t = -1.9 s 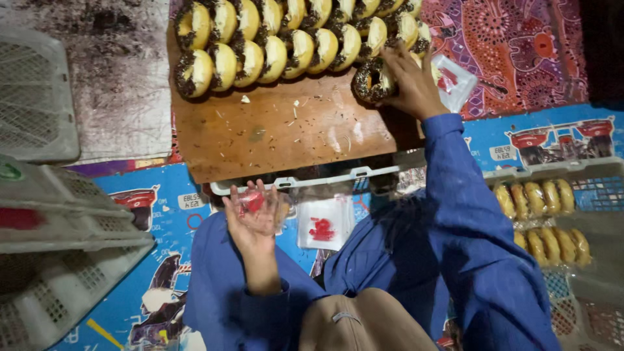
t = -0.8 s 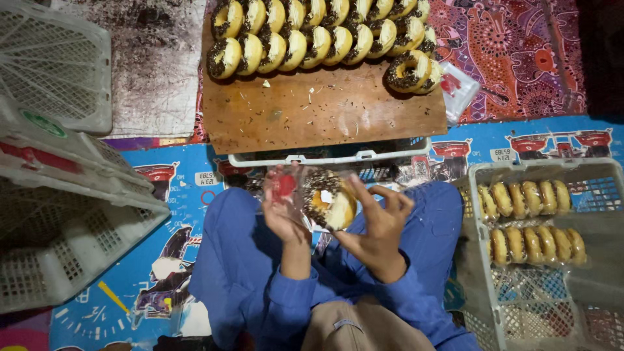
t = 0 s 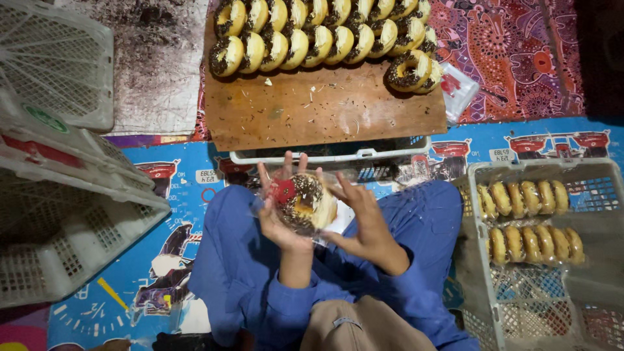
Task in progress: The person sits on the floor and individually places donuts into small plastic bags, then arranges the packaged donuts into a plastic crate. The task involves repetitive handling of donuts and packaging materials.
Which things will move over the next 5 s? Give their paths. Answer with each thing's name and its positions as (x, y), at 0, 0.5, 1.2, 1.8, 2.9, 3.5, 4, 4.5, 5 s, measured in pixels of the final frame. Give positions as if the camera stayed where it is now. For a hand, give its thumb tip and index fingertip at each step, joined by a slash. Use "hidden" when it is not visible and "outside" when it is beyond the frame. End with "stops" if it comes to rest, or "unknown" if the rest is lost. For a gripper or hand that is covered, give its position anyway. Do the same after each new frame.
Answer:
chocolate sprinkle and cheese donut: (305, 204) (310, 199) (336, 204) (327, 213) (260, 222) (284, 185) stops
chocolate sprinkle and cheese donut: (408, 71) (408, 71) (408, 71) (408, 71) (408, 71) (408, 71) (408, 71) (408, 71) (345, 156)
clear plastic bag with red logo: (293, 199) (305, 199) (336, 206) (327, 215) (260, 224) (284, 185) stops
clear plastic bag with red logo: hidden hidden hidden hidden (329, 210) (322, 211) (373, 178) (271, 172) (271, 167)
left hand: (271, 203)/(262, 161) (311, 216)/(309, 178) (328, 237)/(322, 236) (319, 241)/(317, 232) (242, 231)/(238, 235) (284, 191)/(279, 181) (390, 219)/(398, 204) (252, 165)/(262, 165) (235, 172)/(258, 148)
right hand: (320, 236)/(337, 173) (340, 211)/(366, 180) (337, 237)/(334, 224) (337, 250)/(327, 239) (288, 232)/(303, 228) (330, 206)/(328, 196) (369, 195)/(361, 173) (373, 118)/(373, 96) (346, 179)/(362, 141)

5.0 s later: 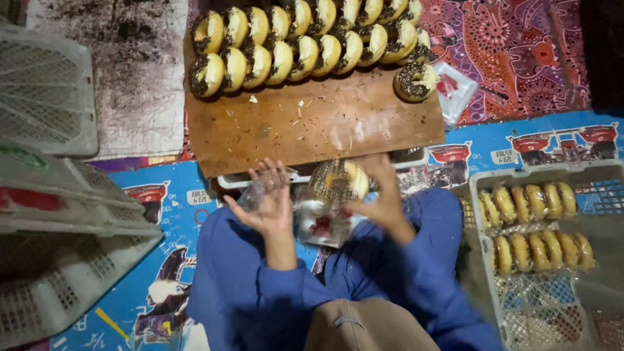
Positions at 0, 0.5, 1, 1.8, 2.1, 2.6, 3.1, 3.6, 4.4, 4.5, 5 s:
chocolate sprinkle and cheese donut: (338, 182) (293, 230) (307, 233) (349, 289) (342, 234) (252, 309) (251, 290) (253, 249) (267, 204) stops
clear plastic bag with red logo: (261, 190) (271, 215) (302, 224) (348, 287) (341, 235) (253, 308) (251, 291) (253, 250) (267, 204) stops
clear plastic bag with red logo: hidden hidden hidden hidden hidden (342, 217) (342, 217) (342, 217) (343, 210) (332, 221) (359, 192)
left hand: (223, 198)/(247, 171) (245, 226)/(252, 175) (300, 248)/(293, 182) (337, 255)/(333, 247) (329, 275)/(326, 267) (220, 293)/(225, 295) (219, 260)/(219, 260) (233, 264)/(232, 267) (281, 210)/(273, 204) (326, 218)/(314, 198) (363, 212)/(368, 195)
right hand: (340, 203)/(356, 162) (301, 266)/(308, 212) (316, 262)/(327, 220) (359, 264)/(350, 245) (345, 276)/(341, 262) (358, 256)/(349, 222) (266, 271)/(270, 268) (273, 250)/(282, 254) (359, 210)/(356, 207) (356, 227)/(353, 220) (370, 236)/(366, 225)

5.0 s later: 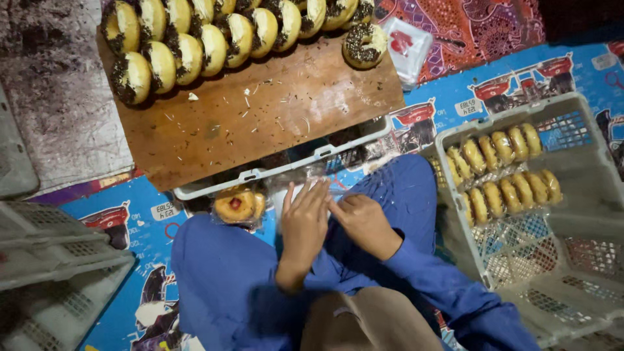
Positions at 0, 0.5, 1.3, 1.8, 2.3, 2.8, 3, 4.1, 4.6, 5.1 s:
chocolate sprinkle and cheese donut: (365, 46) (365, 46) (365, 46) (360, 54) (306, 146) (267, 172) (275, 180) (294, 223) (293, 273) (226, 335)
clear plastic bag with red logo: (314, 187) (332, 177) (313, 180) (237, 167) (241, 144) (233, 159) (225, 167) (279, 242) (275, 348) outside
left hand: (326, 203)/(329, 184) (348, 210)/(355, 188) (294, 177)/(303, 160) (190, 185)/(222, 164) (210, 164)/(234, 129) (210, 176)/(217, 132) (203, 176)/(206, 135) (250, 233)/(241, 207) (286, 306)/(276, 303) (183, 324)/(194, 324)
right hand: (342, 223)/(336, 213) (336, 213)/(325, 189) (307, 238)/(296, 204) (365, 82)/(368, 34) (313, 166)/(327, 124) (271, 197)/(287, 155) (273, 203)/(290, 161) (299, 241)/(292, 234) (301, 303)/(292, 293) (306, 266)/(284, 231)

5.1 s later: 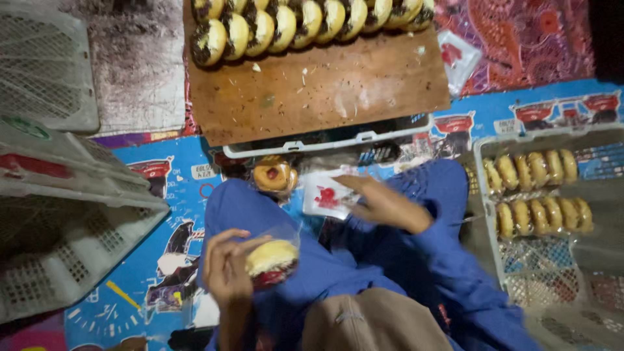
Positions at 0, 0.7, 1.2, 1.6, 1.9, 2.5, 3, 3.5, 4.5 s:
chocolate sprinkle and cheese donut: hidden hidden hidden hidden hidden (448, 256) (448, 263) (558, 274) hidden
chocolate sprinkle and cheese donut: (272, 175) (272, 175) (272, 175) (318, 198) (352, 216) (452, 267) (458, 274) (554, 274) hidden
chocolate sprinkle and cheese donut: (271, 262) (249, 211) (261, 212) (278, 185) (278, 186) (437, 283) (438, 289) (533, 278) (511, 275)
donut in clear wrapper: hidden hidden hidden hidden hidden (452, 243) (454, 249) (568, 274) (547, 266)
clear plastic bag with red logo: hidden hidden hidden hidden hidden (448, 256) (448, 263) (558, 274) hidden
clear plastic bag with red logo: (272, 175) (272, 175) (272, 175) (318, 198) (352, 216) (452, 267) (458, 274) (554, 274) hidden
clear plastic bag with red logo: (272, 262) (250, 212) (261, 212) (278, 186) (277, 186) (433, 283) (435, 289) (532, 278) (511, 275)
left hand: (237, 244)/(245, 247) (216, 202)/(220, 203) (245, 221)/(236, 223) (271, 173)/(269, 180) (272, 175)/(277, 179) (416, 305)/(429, 218) (422, 301)/(440, 225) (449, 226)/(409, 174) (201, 261)/(200, 264)
right hand: (345, 226)/(329, 192) (269, 185)/(273, 193) (280, 213)/(284, 202) (282, 185)/(287, 183) (285, 186)/(292, 185) (428, 295)/(460, 242) (426, 294)/(464, 256) (519, 274)/(556, 265) (370, 224)/(364, 217)

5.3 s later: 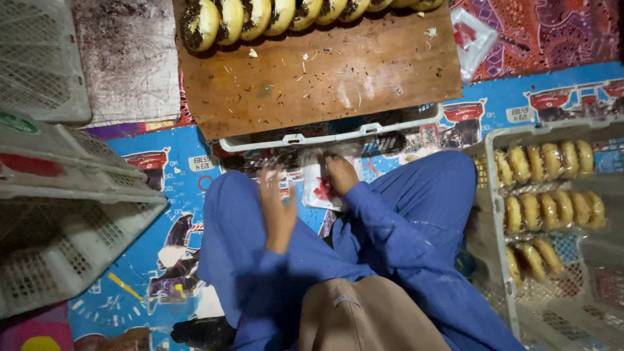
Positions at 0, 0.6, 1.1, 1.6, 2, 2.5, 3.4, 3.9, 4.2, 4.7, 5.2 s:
chocolate sprinkle and cheese donut: (200, 25) (200, 25) (200, 25) (200, 25) (206, 25) (249, 163) (296, 185) (376, 269) (392, 225) (301, 241) (263, 212)
clear plastic bag with red logo: (323, 185) (329, 183) (311, 142) (226, 160) (202, 192) (221, 170) (291, 186) (378, 272) (393, 229) (301, 244) (263, 213)
left hand: (293, 186)/(278, 168) (351, 187)/(357, 179) (338, 183)/(340, 157) (208, 170)/(222, 153) (176, 196)/(184, 192) (197, 176)/(211, 158) (290, 187)/(303, 164) (368, 232)/(358, 222) (364, 250)/(361, 245) (278, 235)/(282, 236) (244, 221)/(242, 226)
right hand: (326, 165)/(327, 166) (354, 204)/(348, 194) (306, 175)/(291, 152) (238, 196)/(229, 180) (214, 52)/outside (268, 185)/(264, 140) (331, 209)/(331, 183) (384, 228)/(380, 206) (379, 259)/(378, 245) (414, 176)/(407, 167) (287, 204)/(295, 203)

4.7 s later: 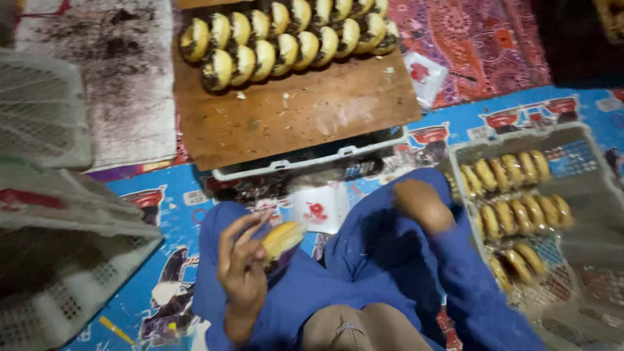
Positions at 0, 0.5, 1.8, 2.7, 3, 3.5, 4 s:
chocolate sprinkle and cheese donut: (280, 243) (250, 241) (270, 196) stops
chocolate sprinkle and cheese donut: (216, 69) (216, 69) (216, 69) (213, 77) (234, 144) (293, 178) (290, 200)
clear plastic bag with red logo: (280, 244) (250, 242) (270, 196) stops
clear plastic bag with red logo: (318, 209) (318, 209) (311, 208) (195, 207) (191, 191) (252, 190) (277, 197)
left hand: (260, 244)/(265, 245) (232, 253)/(231, 259) (318, 198)/(318, 197) (166, 218)/(183, 207) (169, 206)/(185, 180) (226, 209)/(236, 181) (250, 208)/(245, 163)
right hand: (387, 194)/(380, 187) (274, 234)/(281, 233) (328, 219)/(327, 215) (217, 98)/(212, 55) (247, 168)/(249, 132) (304, 207)/(306, 163) (297, 228)/(309, 178)

